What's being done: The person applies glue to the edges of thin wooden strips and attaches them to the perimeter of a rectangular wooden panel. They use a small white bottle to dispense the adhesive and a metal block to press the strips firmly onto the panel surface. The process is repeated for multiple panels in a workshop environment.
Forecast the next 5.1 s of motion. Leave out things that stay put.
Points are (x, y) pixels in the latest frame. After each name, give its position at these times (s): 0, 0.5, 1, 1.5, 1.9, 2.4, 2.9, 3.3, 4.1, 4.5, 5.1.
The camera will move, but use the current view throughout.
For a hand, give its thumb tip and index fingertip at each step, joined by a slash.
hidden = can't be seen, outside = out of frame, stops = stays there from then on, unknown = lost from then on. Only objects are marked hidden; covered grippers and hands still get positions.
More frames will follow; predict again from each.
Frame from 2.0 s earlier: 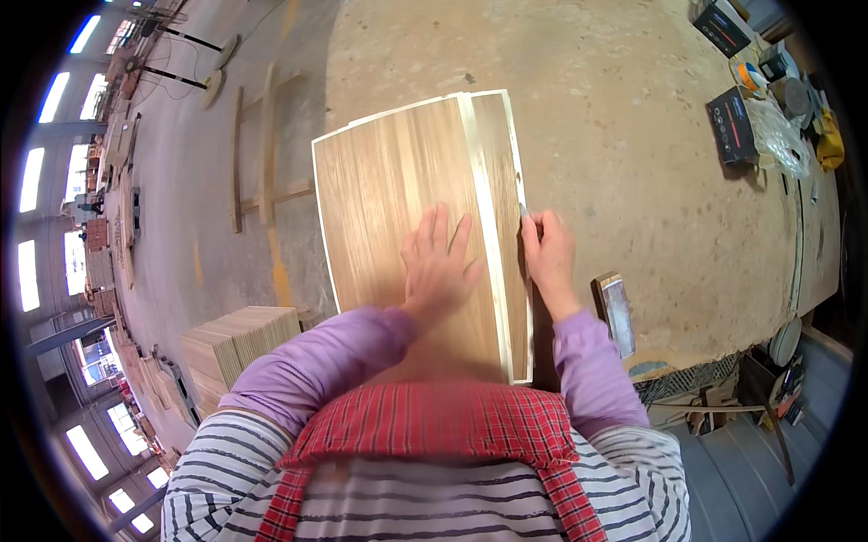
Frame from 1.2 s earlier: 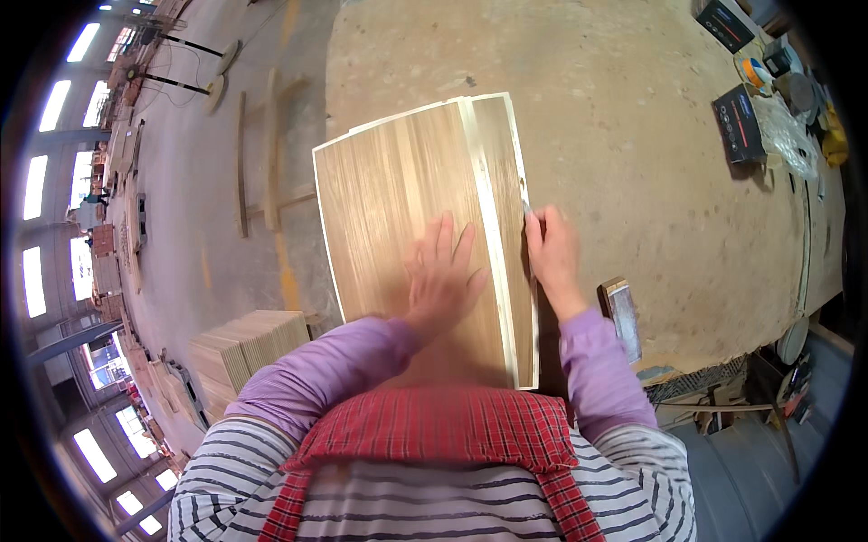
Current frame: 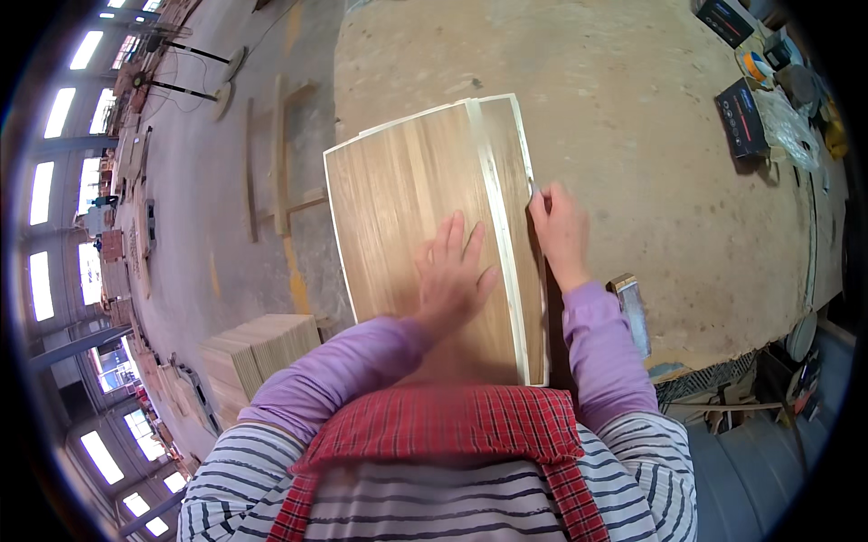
rectangular sanding block: (632, 314) (632, 314) (632, 314) (632, 314) (632, 314) (632, 314) (632, 314) (632, 314) (604, 339) (556, 390) (551, 255)
triangular metal scraper blade: (536, 190) (532, 178) (536, 198) (535, 192) hidden hidden hidden hidden (662, 214) stops
left hand: (491, 269)/(476, 226) (491, 270)/(478, 227) (493, 272)/(478, 229) (493, 272)/(478, 228) (493, 273)/(479, 229) (491, 273)/(479, 228) (494, 271)/(478, 228) (490, 267)/(477, 223) (497, 244)/(482, 206) (501, 241)/(484, 200) (502, 262)/(486, 219)
right hand: (539, 197)/(546, 202) (534, 192)/(541, 194) (533, 200)/(542, 202) (536, 196)/(544, 199) (536, 201)/(544, 204) (536, 193)/(543, 197) (537, 207)/(544, 210) (540, 233)/(546, 235) (593, 344)/(620, 320) (552, 384)/(577, 357) (547, 260)/(576, 235)

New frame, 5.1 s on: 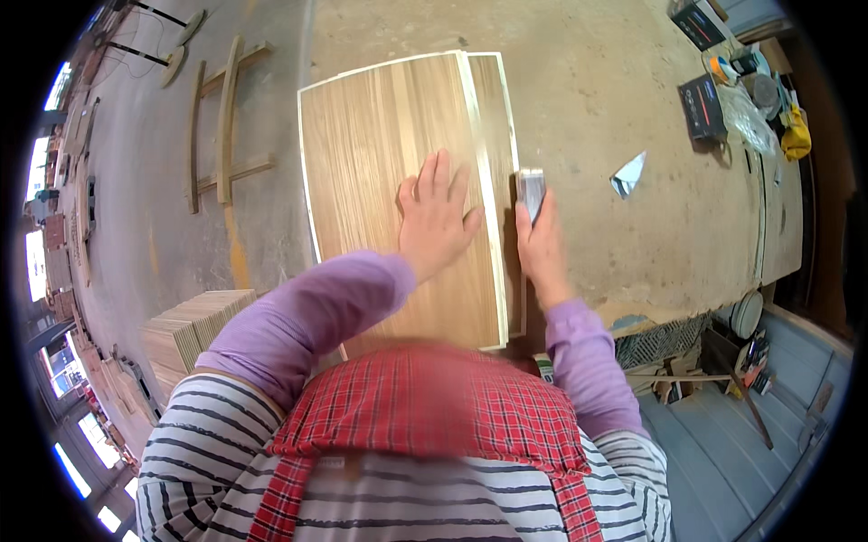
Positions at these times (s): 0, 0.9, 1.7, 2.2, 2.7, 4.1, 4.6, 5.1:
stack of white-edged wooden panels: (404, 198) (404, 198) (404, 198) (404, 198) (404, 198) (409, 190) (403, 193) (423, 184)
rectangular sanding block: (532, 198) (532, 321) (530, 212) (506, 53) (532, 323) (574, 340) (517, 253) (512, 218)
left hand: (476, 209)/(463, 165) (472, 206)/(459, 162) (472, 215)/(456, 171) (473, 216)/(459, 170) (477, 203)/(460, 162) (340, 186)/(320, 173) (327, 199)/(327, 195) (351, 189)/(352, 186)
right hand: (520, 209)/(546, 189) (519, 317)/(542, 289) (516, 225)/(542, 201) (493, 64)/(515, 57) (519, 325)/(544, 297) (551, 329)/(569, 310) (500, 232)/(503, 219) (491, 203)/(497, 192)

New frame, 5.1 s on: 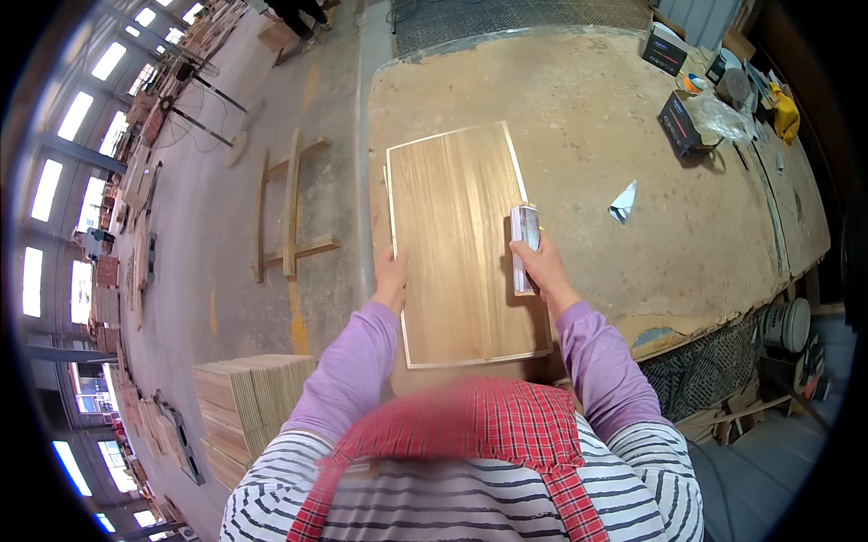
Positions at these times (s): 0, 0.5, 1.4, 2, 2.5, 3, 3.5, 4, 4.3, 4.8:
stack of white-edged wooden panels: (462, 244) (437, 249) (444, 249) stops
rectangular sanding block: (525, 248) (493, 254) (556, 362) (539, 222) (518, 143) (555, 351) (552, 317) (518, 137) (527, 165) (585, 374)
left hand: (404, 250)/(405, 249) (382, 257)/(386, 266) (484, 252)/(472, 222) (490, 265)/(476, 231) (491, 271)/(476, 237) (491, 259)/(476, 226) (491, 260)/(475, 227) (494, 275)/(479, 239) (493, 269)/(479, 233) (441, 238)/(426, 218)
right hand: (511, 243)/(517, 238) (485, 250)/(493, 242) (549, 368)/(566, 347) (528, 229)/(547, 224) (507, 149)/(526, 152) (546, 353)/(563, 338) (538, 321)/(559, 304) (509, 142)/(528, 147) (516, 173)/(534, 175) (578, 365)/(588, 354)

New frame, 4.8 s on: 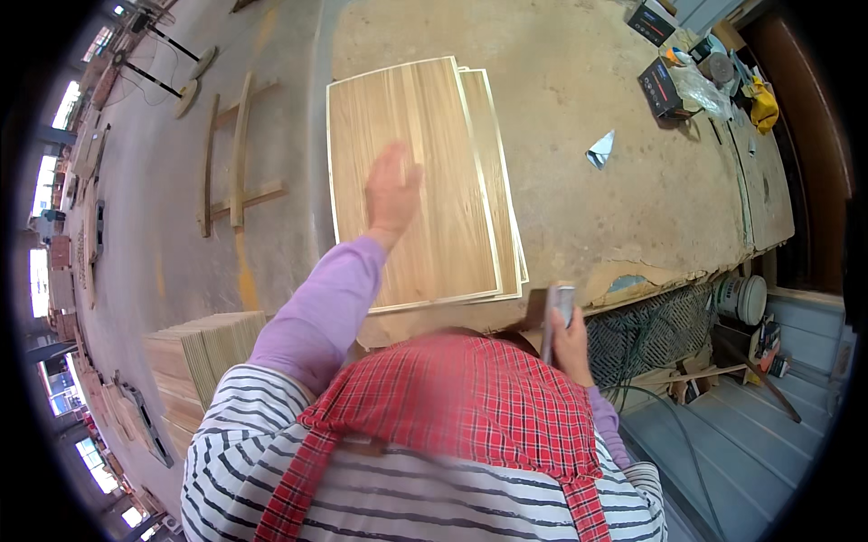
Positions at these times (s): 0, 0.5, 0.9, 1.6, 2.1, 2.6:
rectangular sanding block: (559, 318) (517, 205) (503, 182) (530, 188) (539, 286) (532, 278)
left hand: (409, 171)/(393, 149) (356, 187)/(354, 186) (361, 189)/(360, 185) (344, 181)/(322, 168) (466, 185)/(459, 154) (467, 190)/(459, 157)
right hand: (552, 309)/(560, 298) (512, 196)/(510, 188) (495, 168)/(492, 164) (519, 179)/(529, 170) (534, 291)/(549, 275) (524, 285)/(542, 267)

